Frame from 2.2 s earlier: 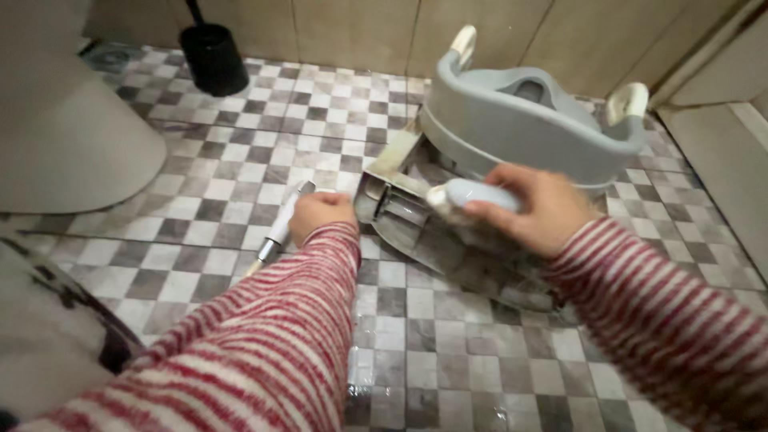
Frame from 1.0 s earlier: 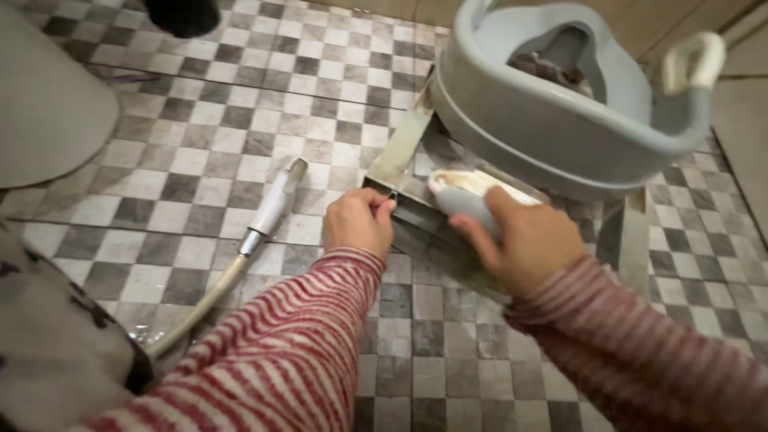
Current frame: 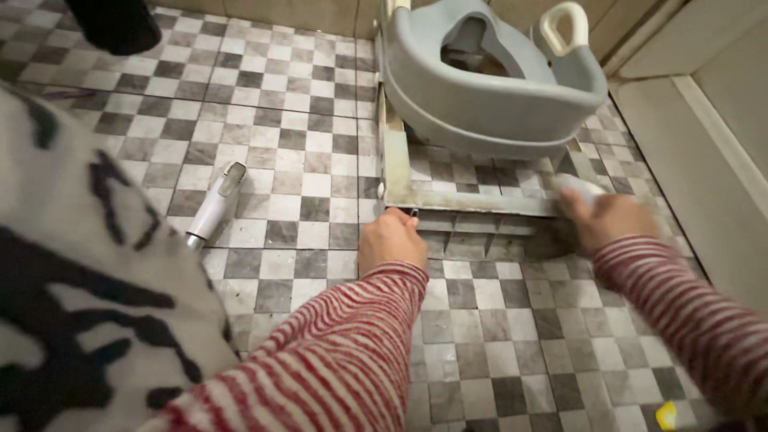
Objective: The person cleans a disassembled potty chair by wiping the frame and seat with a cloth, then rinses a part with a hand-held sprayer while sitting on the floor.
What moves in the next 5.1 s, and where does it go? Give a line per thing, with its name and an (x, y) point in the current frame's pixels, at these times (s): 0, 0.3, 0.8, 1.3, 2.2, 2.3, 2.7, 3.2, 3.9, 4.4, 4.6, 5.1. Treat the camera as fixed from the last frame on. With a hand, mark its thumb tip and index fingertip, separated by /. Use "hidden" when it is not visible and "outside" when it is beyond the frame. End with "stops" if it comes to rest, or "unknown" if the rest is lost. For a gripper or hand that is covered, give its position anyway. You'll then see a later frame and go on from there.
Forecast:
gray potty chair with step ladder: (486, 130) (477, 125) (492, 126) (493, 120) (488, 114) (499, 118) (491, 122) (505, 135) (499, 128) (501, 135) (499, 136) (494, 132)
gray and white scrub brush: (578, 192) (520, 189) (599, 161) (585, 147) (612, 146) (622, 176) (593, 154) (610, 160) (547, 198) (498, 198) (448, 194) (409, 195)
left hand: (413, 219)/(407, 227) (411, 218)/(403, 224) (413, 219)/(406, 227) (410, 217)/(404, 224) (406, 209)/(402, 216) (413, 217)/(408, 222) (413, 218)/(409, 223) (408, 213)/(401, 221) (412, 215)/(403, 219) (421, 234)/(413, 231) (383, 234)/(365, 237) (371, 216)/(362, 213)
right hand: (560, 186)/(593, 221) (509, 192)/(542, 220) (581, 160)/(615, 185) (571, 145)/(603, 171) (606, 150)/(627, 172) (603, 177)/(649, 206) (576, 151)/(607, 188) (593, 153)/(625, 178) (527, 211)/(553, 237) (474, 211)/(508, 227) (419, 215)/(461, 222) (393, 220)/(428, 217)

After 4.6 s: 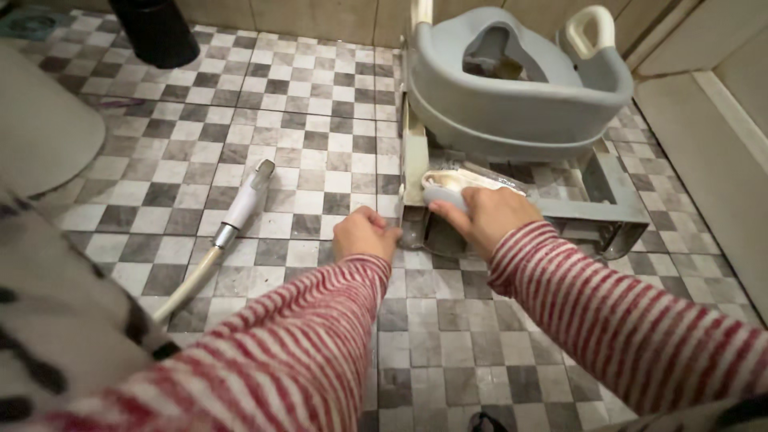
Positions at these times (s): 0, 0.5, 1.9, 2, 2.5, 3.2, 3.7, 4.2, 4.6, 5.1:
gray potty chair with step ladder: (514, 134) (509, 130) (509, 121) (505, 120) (499, 127) (496, 127) (497, 124) (505, 125) (499, 123) (505, 125)
gray and white scrub brush: (462, 188) (425, 188) (411, 153) (397, 140) (457, 193) (572, 187) (599, 187) (581, 194) (620, 195) (468, 181)
left hand: (398, 226)/(381, 229) (388, 209)/(379, 206) (381, 217)/(377, 216) (381, 218)/(376, 219) (396, 219)/(387, 219) (415, 228)/(409, 229) (408, 226)/(407, 227) (408, 224)/(406, 226) (413, 226)/(408, 227) (419, 228)/(414, 230)
right hand: (434, 207)/(474, 217) (408, 210)/(442, 210) (387, 176)/(435, 174) (378, 154)/(423, 161) (429, 208)/(476, 224) (550, 184)/(588, 213) (577, 183)/(608, 210) (564, 188)/(596, 230) (604, 188)/(651, 203) (452, 191)/(495, 200)

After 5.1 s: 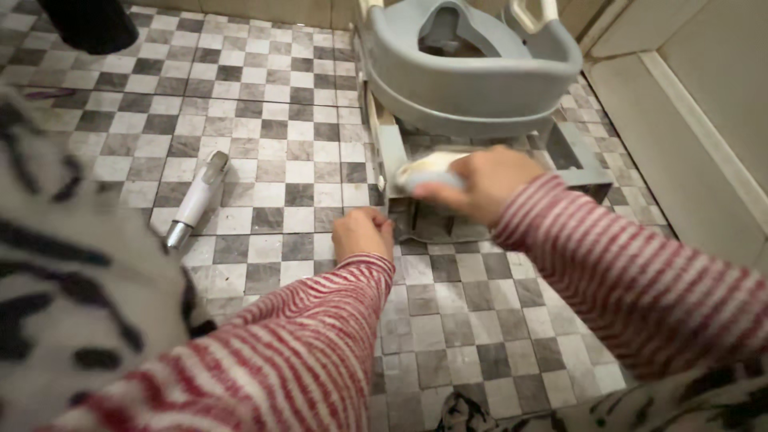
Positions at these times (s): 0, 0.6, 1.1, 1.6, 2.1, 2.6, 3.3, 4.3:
gray potty chair with step ladder: (470, 113) (474, 100) (466, 106) (466, 110) (472, 109) (474, 114) (481, 124) (486, 135)
gray and white scrub brush: (437, 173) (370, 124) (405, 182) (421, 182) (489, 179) (553, 237) (533, 257) (501, 280)
left hand: (390, 223)/(386, 225) (369, 228)/(370, 229) (377, 228)/(371, 229) (381, 224)/(373, 224) (379, 184)/(359, 178) (438, 203)/(406, 207) (433, 198)/(416, 205) (436, 199)/(410, 211)
right hand: (421, 184)/(465, 190) (348, 146)/(398, 146) (384, 221)/(433, 205) (403, 212)/(454, 208) (469, 186)/(506, 198) (569, 224)/(549, 245) (513, 260)/(535, 272) (491, 284)/(515, 288)

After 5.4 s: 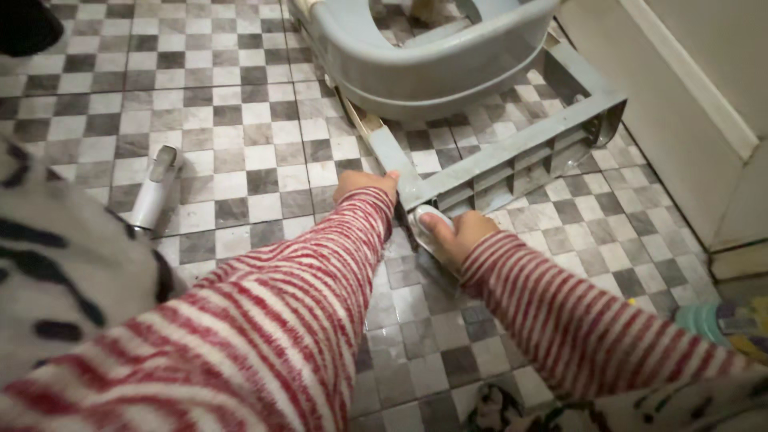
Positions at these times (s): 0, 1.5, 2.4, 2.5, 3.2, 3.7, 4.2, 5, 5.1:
gray and white scrub brush: (434, 234) (546, 195) (556, 196) (567, 198) (543, 195) (541, 179) (493, 218) (485, 234) (477, 238)
left hand: (402, 176)/(380, 189) (395, 169)/(377, 178) (393, 163)/(378, 173) (398, 166)/(385, 176) (402, 168)/(388, 179) (392, 168)/(377, 179) (400, 173)/(386, 182) (417, 171)/(402, 182) (416, 171)/(400, 184)
right hand: (429, 218)/(458, 240) (602, 172)/(567, 182) (598, 170)/(573, 191) (601, 170)/(574, 190) (593, 167)/(557, 190) (594, 157)/(561, 177) (544, 179)/(518, 217) (541, 208)/(505, 229) (530, 208)/(500, 246)

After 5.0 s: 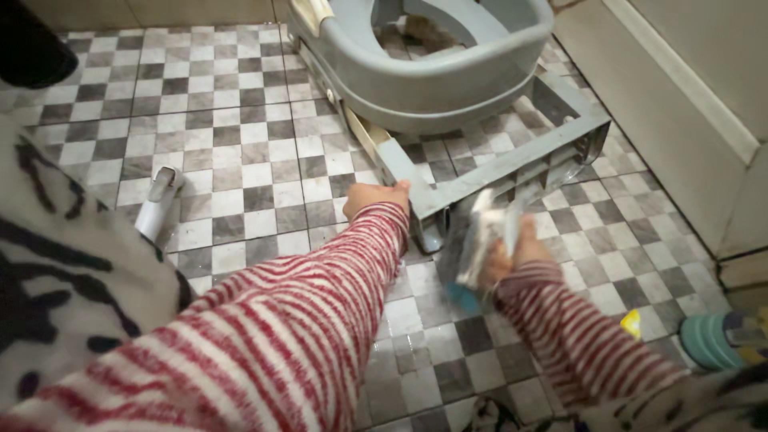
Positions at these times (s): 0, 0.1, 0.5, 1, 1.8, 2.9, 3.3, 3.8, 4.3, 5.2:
gray potty chair with step ladder: (434, 103) (434, 100) (436, 98) (433, 97) (432, 85) (424, 93) (423, 95) (421, 92) (436, 96) (414, 108)
gray and white scrub brush: (480, 246) (472, 250) (476, 254) (451, 256) (523, 212) (564, 177) (560, 194) (489, 213) (581, 197) (591, 193)
left hand: (409, 185)/(395, 196) (408, 186)/(393, 198) (410, 187)/(396, 199) (410, 183)/(396, 196) (325, 141)/(317, 147) (336, 159)/(336, 161) (344, 159)/(340, 165) (338, 168)/(333, 170) (513, 232)/(506, 210) (372, 149)/(375, 150)
right hand: (535, 218)/(499, 241) (522, 219)/(494, 257) (513, 218)/(493, 252) (457, 244)/(464, 263) (539, 187)/(541, 211) (569, 179)/(589, 176) (563, 174)/(585, 194) (498, 208)/(503, 222) (595, 181)/(596, 209) (574, 196)/(574, 213)

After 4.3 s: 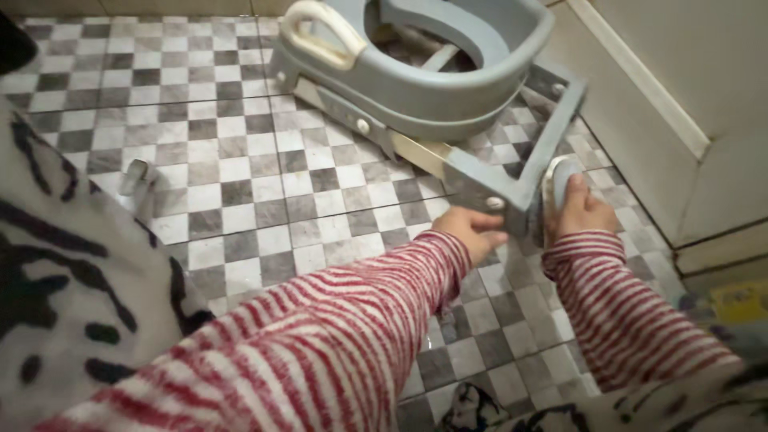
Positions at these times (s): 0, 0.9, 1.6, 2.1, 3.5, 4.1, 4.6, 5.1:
gray potty chair with step ladder: (420, 96) (399, 108) (436, 56) outside outside outside outside outside
gray and white scrub brush: (557, 194) (567, 191) (602, 160) (554, 8) outside outside outside (361, 121)
yellow soap bar: (405, 24) (405, 24) (405, 24) (405, 24) (405, 24) (405, 24) (329, 87) (273, 133)
left hand: (495, 229)/(488, 207) (356, 148)/(358, 149) (406, 80)/(396, 75) (409, 48)/(362, 52) outside outside (217, 3)/(228, 27) (225, 130)/(227, 131)
right hand: (570, 179)/(571, 207) (551, 194)/(551, 210) (584, 165)/(582, 185) (545, 18)/(558, 41) outside outside outside (341, 115)/(354, 121)

